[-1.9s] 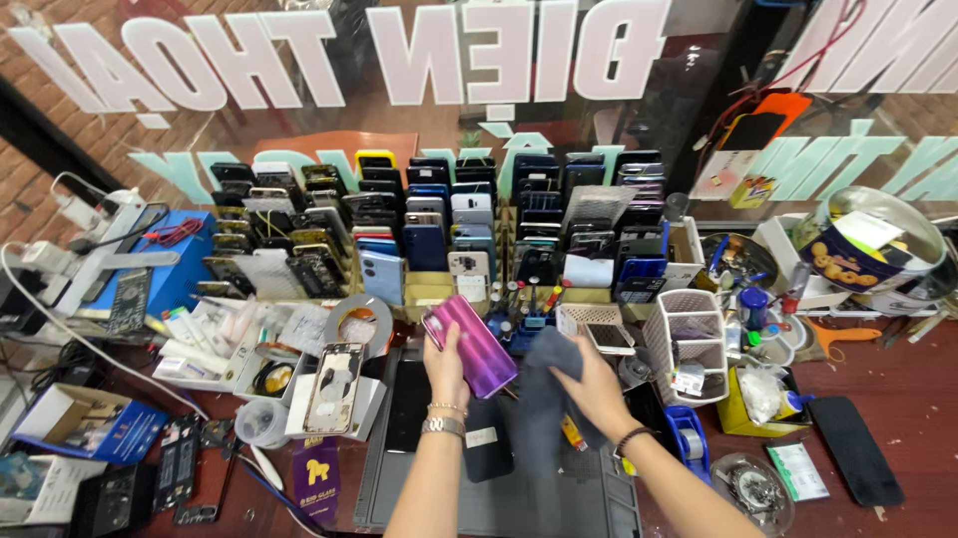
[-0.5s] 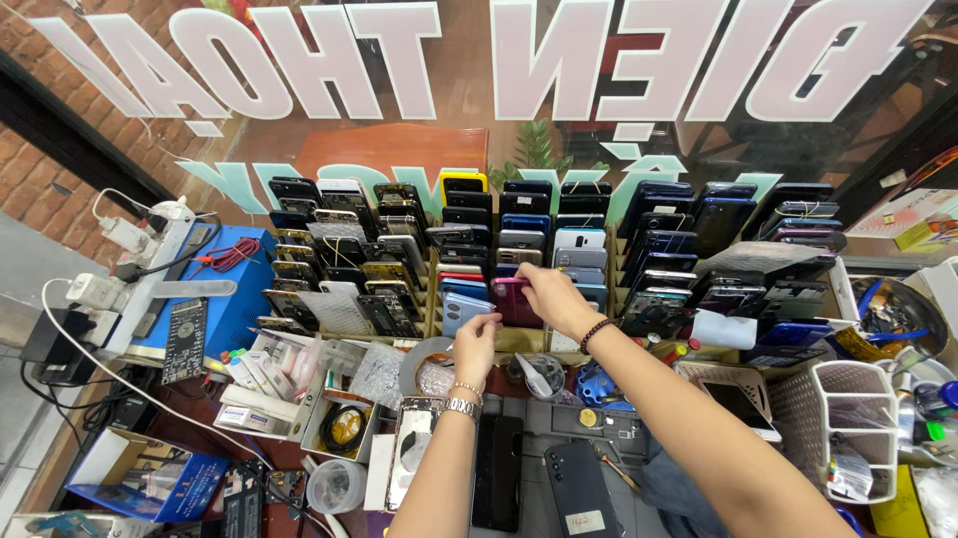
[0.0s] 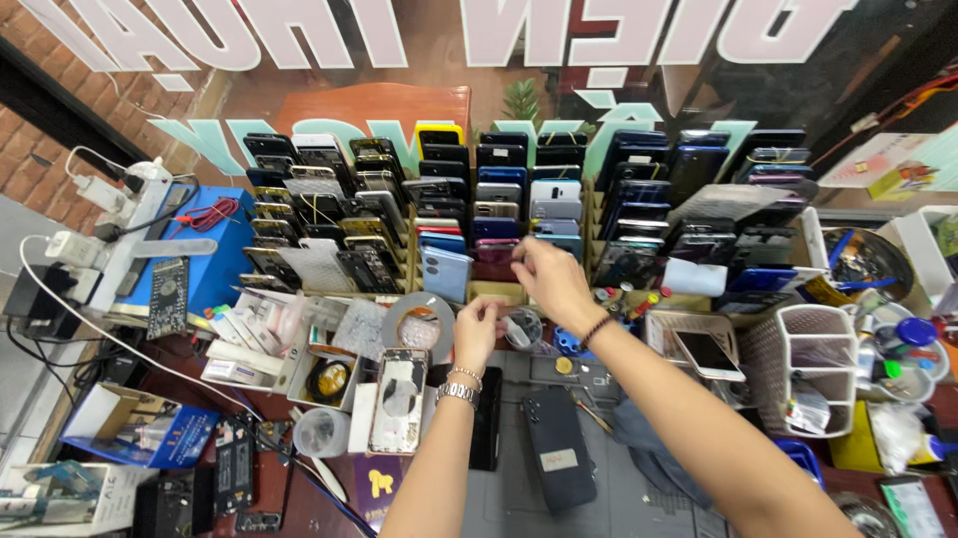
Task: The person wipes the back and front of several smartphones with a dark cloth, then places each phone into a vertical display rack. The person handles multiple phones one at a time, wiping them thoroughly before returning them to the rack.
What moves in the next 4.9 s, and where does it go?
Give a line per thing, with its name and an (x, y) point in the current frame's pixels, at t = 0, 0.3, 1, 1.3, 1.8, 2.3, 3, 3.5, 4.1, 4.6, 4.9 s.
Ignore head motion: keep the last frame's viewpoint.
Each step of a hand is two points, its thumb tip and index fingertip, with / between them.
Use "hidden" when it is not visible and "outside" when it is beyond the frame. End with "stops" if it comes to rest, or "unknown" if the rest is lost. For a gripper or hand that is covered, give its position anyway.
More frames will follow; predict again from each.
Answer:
dark cloth: (659, 445) (659, 445) (659, 428) (658, 430) (633, 393) (657, 371) (635, 402) (664, 428) stops
dark phone with white sticker: (558, 448) (558, 448) (543, 396) (537, 379) (610, 431) (604, 405) (558, 404) (521, 313) (491, 278) (488, 278) (500, 282)
left hand: (495, 301)/(506, 302) (516, 369)/(501, 376) (521, 365)/(526, 359) (509, 342)/(540, 331) (569, 346)/(602, 343) (547, 337)/(584, 335) (539, 357)/(544, 351) (514, 306)/(500, 284) (482, 300)/(477, 292) (497, 304)/(500, 298) (506, 326)/(512, 331)
right hand: (517, 269)/(522, 259) (548, 364)/(550, 376) (597, 389)/(607, 357) (633, 412)/(629, 371) (577, 385)/(592, 350) (602, 352)/(620, 329) (607, 400)/(620, 369) (534, 291)/(533, 278) (503, 269)/(505, 257) (507, 281)/(507, 261) (531, 322)/(533, 332)

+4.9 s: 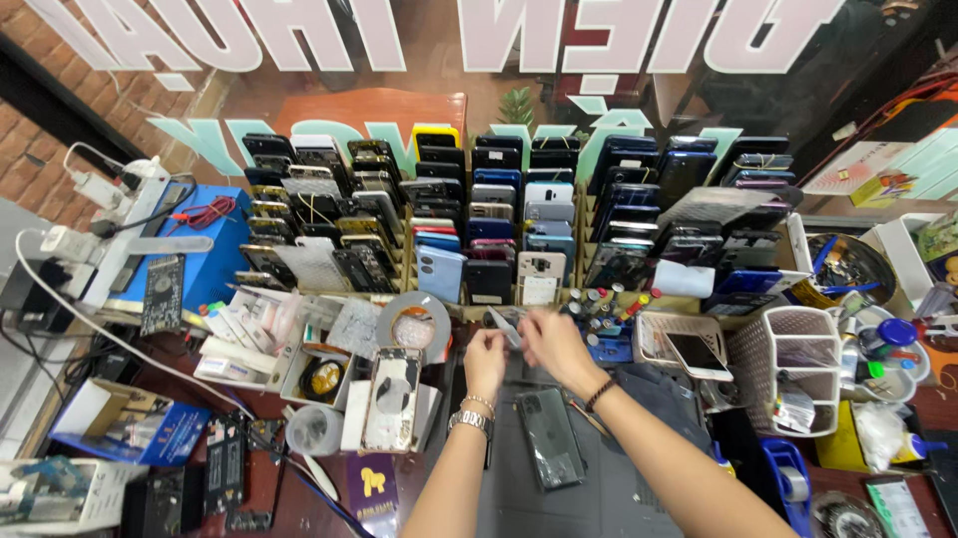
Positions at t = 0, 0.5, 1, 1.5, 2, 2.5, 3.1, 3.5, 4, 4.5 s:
dark cloth: (659, 407) (659, 407) (648, 399) (655, 409) (645, 402) (646, 432) stops
gray-green phone in plastic film: (549, 438) (540, 425) (576, 392) (601, 410) (582, 397) (564, 371) (571, 225) (516, 210) (496, 229) (500, 220)
left hand: (500, 329)/(506, 333) (538, 397)/(524, 395) (549, 364)/(553, 350) (573, 378)/(580, 359) (556, 377)/(556, 349) (549, 352)/(552, 323) (485, 269)/(481, 254) (494, 276)/(496, 254) (498, 276)/(501, 261) (502, 278)/(502, 266)
right hand: (524, 324)/(526, 334) (545, 417)/(551, 393) (630, 411)/(623, 379) (619, 367)/(625, 340) (618, 366)/(630, 341) (564, 325)/(550, 304) (597, 217)/(597, 212) (542, 208)/(544, 202) (511, 236)/(512, 225) (520, 219)/(522, 210)

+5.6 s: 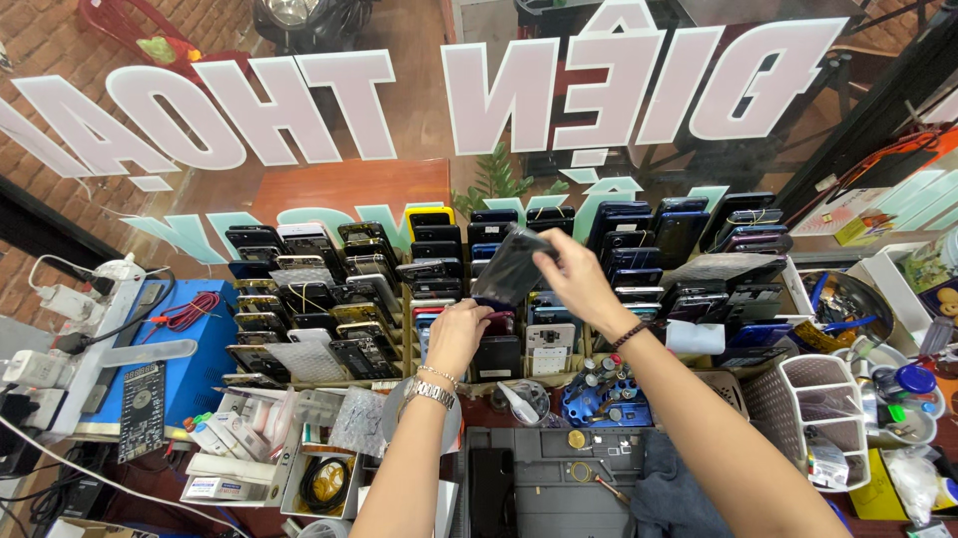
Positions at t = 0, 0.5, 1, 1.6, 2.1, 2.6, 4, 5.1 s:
gray-green phone in plastic film: (513, 267) (519, 290) (518, 294) (521, 291) (503, 329) (488, 349) hidden (483, 344)
light blue phone: (425, 344) (425, 344) (425, 344) (425, 344) (436, 348) (446, 352) (459, 379) (547, 489)
left hand: (487, 323)/(490, 312) (482, 324)/(470, 308) (471, 322)/(469, 313) (489, 340)/(479, 347) (491, 353)/(473, 348) (441, 348)/(431, 337) (447, 353)/(438, 330) (432, 366)/(419, 354)
right hand: (534, 255)/(535, 242) (541, 278)/(540, 270) (546, 281)/(542, 272) (550, 281)/(546, 270) (518, 318)/(517, 306) (502, 345)/(505, 340) (472, 365)/(468, 350) (499, 363)/(505, 358)

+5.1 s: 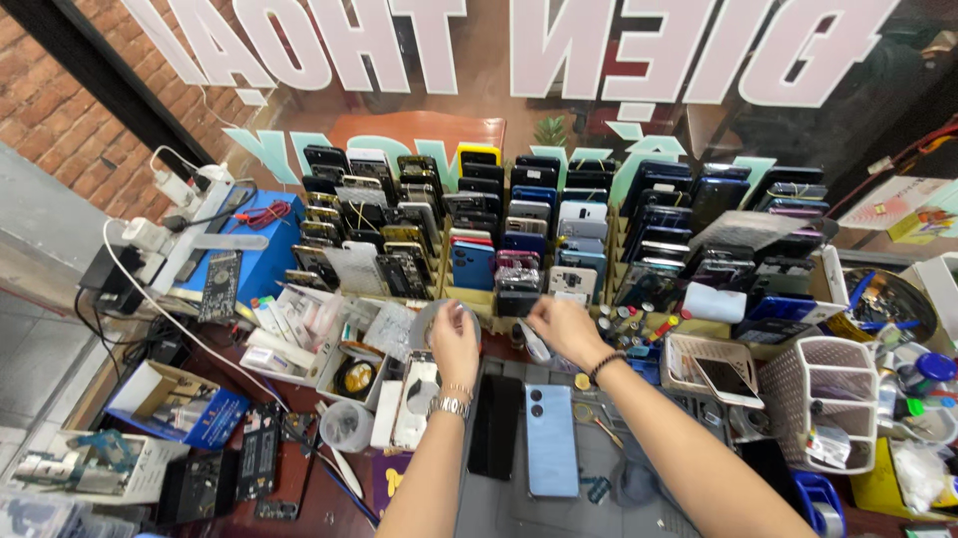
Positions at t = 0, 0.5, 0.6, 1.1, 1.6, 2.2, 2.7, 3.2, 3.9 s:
phone stack with bright blue back: (472, 265) (479, 271) (477, 273) (473, 264) (469, 272) (554, 426) (547, 432) (540, 426) (540, 426)
left hand: (467, 310)/(458, 298) (482, 277)/(461, 250) (482, 282)/(461, 254) (481, 280)/(467, 258) (464, 258)/(463, 236) (537, 385)/(526, 377) (528, 376)/(504, 362) (463, 254)/(436, 236) (491, 270)/(463, 231)
right hand: (531, 319)/(536, 316) (500, 268)/(494, 240) (498, 272)/(490, 243) (488, 274)/(489, 250) (470, 243)/(473, 225) (547, 387)/(554, 381) (532, 391)/(561, 367) (508, 264)/(508, 254) (496, 242)/(505, 225)

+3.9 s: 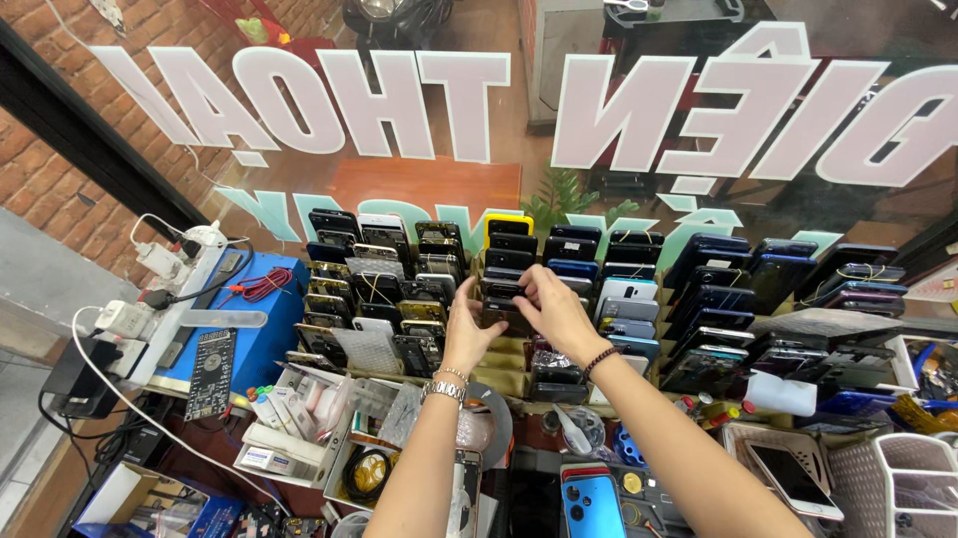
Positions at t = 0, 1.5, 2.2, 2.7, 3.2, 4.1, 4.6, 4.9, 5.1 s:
phone stack with bright blue back: (593, 507) (593, 507) (593, 507) (593, 507) hidden hidden hidden outside outside
black phone with red pattern: (503, 311) (534, 416) (588, 525) outside outside outside outside (583, 512) (577, 506)
phone stack with exposed internals: hidden (499, 301) (499, 301) (499, 301) (499, 301) (508, 307) (619, 516) (632, 523) (627, 514)
left hand: (506, 326)/(475, 282) (508, 394)/(508, 385) (520, 461)/(527, 454) (527, 424)/(528, 428) (483, 292)/(456, 268) (499, 293)/(492, 282) (596, 482)/(582, 473) (589, 496)/(570, 449) (585, 501)/(566, 445)
right hand: (514, 301)/(524, 283) (545, 368)/(540, 356) (575, 470)/(572, 446) (573, 444)/(582, 400) (523, 294)/(526, 259) (519, 271)/(528, 242) (611, 474)/(604, 448) (624, 475)/(626, 452) (617, 468)/(627, 443)

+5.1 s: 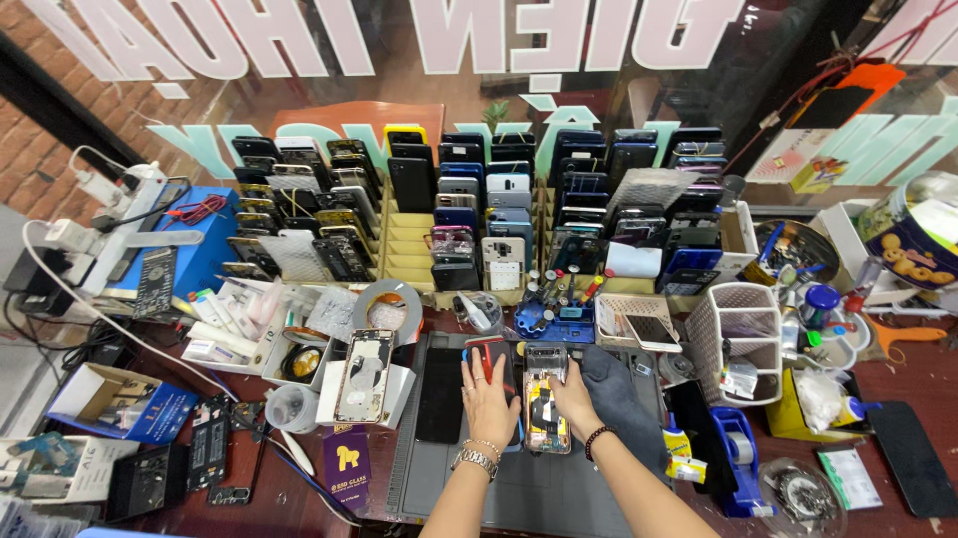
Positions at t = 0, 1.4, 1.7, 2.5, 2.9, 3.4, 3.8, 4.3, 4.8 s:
phone stack with bright blue back: (513, 430) hidden hidden hidden hidden hidden (479, 449) stops
black phone with red pattern: (488, 383) (499, 400) stops
phone stack with exposed internals: (546, 400) (537, 380) stops
matte black phone: (412, 185) (427, 201) (425, 202) (418, 254) (427, 278) (495, 365) (529, 397) (568, 389) (575, 383)
yellow phone: (404, 133) (404, 133) (404, 133) (421, 172) (406, 132) (549, 319) (579, 433) (625, 432) (617, 420)
left hand: (518, 402)/(500, 355) (438, 212)/(420, 186) (441, 217)/(424, 197) (410, 246)/(420, 243) (417, 271)/(429, 266) (503, 347)/(499, 337) (538, 383)/(507, 374) (569, 373)/(541, 361) (566, 380)/(547, 345)
right hand: (548, 374)/(559, 354) (451, 210)/(454, 177) (444, 211)/(448, 189) (446, 178)/(446, 163) (450, 134)/(459, 128) (553, 278)/(549, 280) (576, 377)/(566, 381) (626, 379)/(610, 379) (617, 370)/(607, 374)

